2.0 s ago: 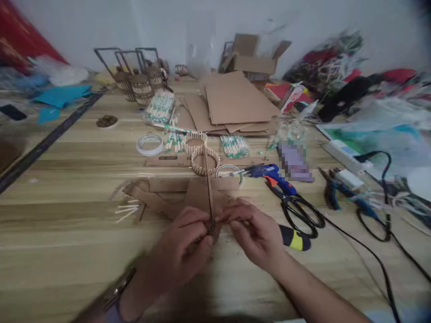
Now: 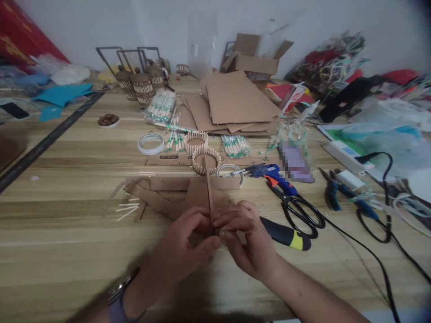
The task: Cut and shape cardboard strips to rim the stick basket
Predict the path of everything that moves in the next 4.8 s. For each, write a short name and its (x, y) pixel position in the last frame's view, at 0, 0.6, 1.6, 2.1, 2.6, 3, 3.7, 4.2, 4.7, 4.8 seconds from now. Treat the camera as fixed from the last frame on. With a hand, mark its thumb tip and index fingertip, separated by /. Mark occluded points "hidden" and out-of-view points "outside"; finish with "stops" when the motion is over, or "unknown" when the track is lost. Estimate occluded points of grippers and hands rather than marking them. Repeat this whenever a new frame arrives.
thin brown cardboard liner strip: (211, 211) (224, 225) (238, 224) (238, 236) (244, 234) (254, 229) (258, 236) (263, 246) (262, 244) (279, 252)
narrow corrugated cardboard strip: hidden hidden hidden hidden hidden hidden (210, 222) (209, 221) (210, 232) (196, 268)
left hand: (216, 234)/(211, 239) (210, 233)/(208, 249) (210, 237)/(206, 248) (207, 234)/(203, 248) (210, 235)/(205, 247) (207, 238)/(203, 254) (208, 238)/(205, 253) (209, 232)/(205, 246) (211, 237)/(203, 245) (212, 234)/(202, 243)
right hand: (227, 228)/(226, 234) (227, 223)/(225, 228) (233, 223)/(229, 232) (222, 230)/(221, 237) (224, 235)/(227, 239) (230, 228)/(230, 231) (226, 230)/(224, 237) (215, 236)/(218, 238) (227, 231)/(230, 238) (226, 233)/(229, 241)

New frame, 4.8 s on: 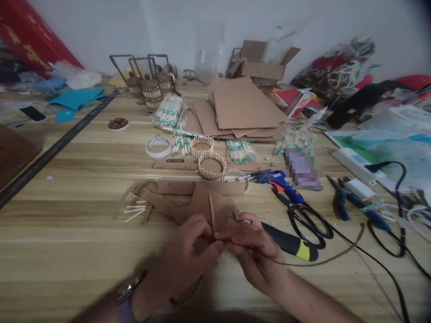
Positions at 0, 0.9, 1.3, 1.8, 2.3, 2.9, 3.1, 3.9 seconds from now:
thin brown cardboard liner strip: (286, 263) (270, 257) (245, 199) (255, 206) (256, 205) (259, 209) (260, 206) (266, 207)
narrow corrugated cardboard strip: (202, 274) (197, 276) (199, 280) (199, 285) (202, 287) (196, 289) (203, 291) (203, 294)
left hand: (218, 241)/(208, 249) (213, 246)/(206, 258) (219, 244)/(212, 254) (216, 242)/(211, 258) (217, 238)/(210, 248) (217, 241)/(209, 253) (216, 235)/(208, 248) (216, 237)/(207, 249)
right hand: (232, 241)/(235, 249) (241, 233)/(238, 235) (227, 235)/(222, 236) (229, 234)/(224, 237) (226, 237)/(222, 237) (233, 232)/(226, 235) (226, 238)/(224, 240) (226, 241)/(226, 244)

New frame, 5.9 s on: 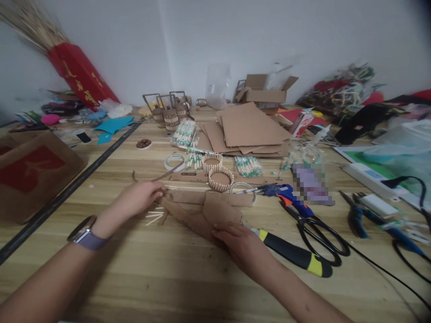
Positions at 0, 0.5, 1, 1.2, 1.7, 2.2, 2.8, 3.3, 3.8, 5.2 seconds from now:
thin brown cardboard liner strip: (207, 218) (206, 217) (212, 213) (212, 212) (224, 203) (250, 185) (222, 226) (199, 250) (227, 232) (227, 247)
narrow corrugated cardboard strip: hidden (163, 175) (154, 182) stops
round stick basket: (213, 161) (213, 161) (213, 161) (213, 161) (200, 148) (219, 250) (226, 265) (226, 265) (226, 265) (226, 270)
notched cardboard offcut: (207, 216) (207, 216) (204, 216) (203, 216) (211, 207) (211, 206) (215, 205) (210, 206) (215, 205) (211, 206)
right hand: (230, 240)/(211, 235) (227, 237)/(213, 237) (214, 254)/(205, 227) (217, 245)/(208, 223) (227, 224)/(220, 208) (258, 206)/(244, 193) (246, 228)/(231, 225) (262, 254)/(254, 251) (265, 260)/(254, 258) (250, 306)/(230, 292)

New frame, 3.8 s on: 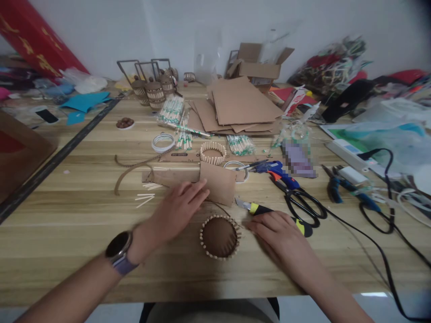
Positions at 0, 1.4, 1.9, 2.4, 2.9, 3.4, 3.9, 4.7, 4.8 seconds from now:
thin brown cardboard liner strip: (221, 208) (221, 221) (220, 215) (215, 201) (221, 200) (211, 210) (210, 208) (197, 208) (193, 207)
round stick basket: (220, 237) (220, 241) (219, 234) (214, 219) (213, 219) (216, 235) (215, 237) (212, 240) (211, 241)
black and yellow utility knife: (269, 214) (269, 214) (269, 214) (269, 214) (269, 214) (269, 214) (266, 214) (302, 220) (302, 220)
left hand: (195, 202)/(204, 194) (206, 267)/(218, 264) (213, 255)/(210, 264) (212, 245)/(204, 242) (195, 230)/(199, 227) (197, 245)/(203, 246) (182, 212)/(186, 208) unknown
right hand: (256, 229)/(245, 228) (244, 268)/(225, 259) (234, 260)/(225, 258) (229, 238)/(223, 235) (249, 221)/(237, 209) (246, 216)/(239, 218) (256, 220)/(254, 212) (231, 211)/(227, 203) (223, 210)/(221, 206)

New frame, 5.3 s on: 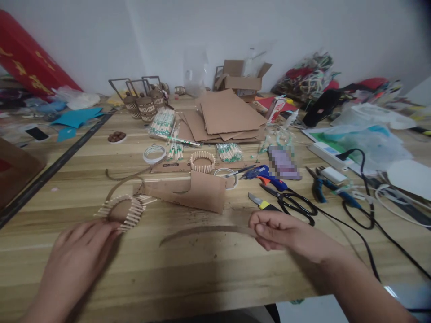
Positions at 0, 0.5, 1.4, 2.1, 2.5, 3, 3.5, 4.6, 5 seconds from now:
thin brown cardboard liner strip: (212, 229) (220, 237) (227, 237) (228, 236) (228, 236) (234, 244) (234, 244) (230, 246) (230, 245)
white double-sided tape roll: (226, 179) (226, 179) (224, 178) (245, 163) (239, 178) (237, 227) (240, 239) (288, 287) (316, 315)
left hand: (113, 235)/(116, 231) (185, 265)/(192, 235) (219, 294)/(231, 253) (220, 292)/(231, 253) (222, 292)/(231, 253) (213, 242)/(218, 240) (219, 252)/(223, 248) (218, 260)/(225, 249) (234, 293)/(225, 251)
right hand: (251, 225)/(259, 240) (259, 234)/(262, 242) (235, 183)/(231, 184) (248, 154)/(249, 157) (239, 163)/(245, 168) (249, 209)/(244, 211) (250, 226)/(251, 232) (277, 256)/(280, 267) (275, 287)/(291, 292)

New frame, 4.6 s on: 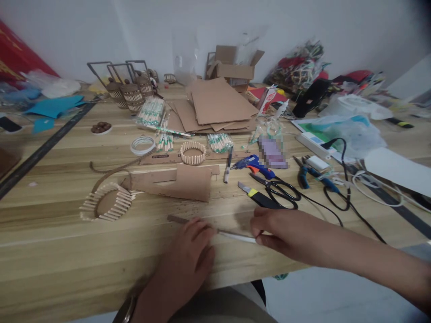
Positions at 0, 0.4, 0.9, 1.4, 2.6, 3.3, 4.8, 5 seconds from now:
thin brown cardboard liner strip: (219, 231) (220, 231) (214, 230) (214, 233) (204, 242) (203, 242) (199, 238) (199, 238)
white double-sided tape roll: (269, 262) (293, 283) (254, 255) (253, 259) (232, 245) (234, 245) (239, 244) (239, 244)
left hand: (207, 245)/(214, 235) (222, 274)/(214, 237) (213, 284)/(205, 243) (191, 285)/(193, 257) (192, 285)/(193, 260) (194, 287)/(193, 261) (192, 283)/(192, 263) (190, 282)/(191, 265)
right hand: (261, 238)/(264, 247) (257, 264)/(271, 268) (229, 247)/(240, 244) (230, 253)/(240, 253) (210, 238)/(215, 244) (211, 238)/(215, 246) (214, 235)/(216, 242) (215, 235)/(216, 241)

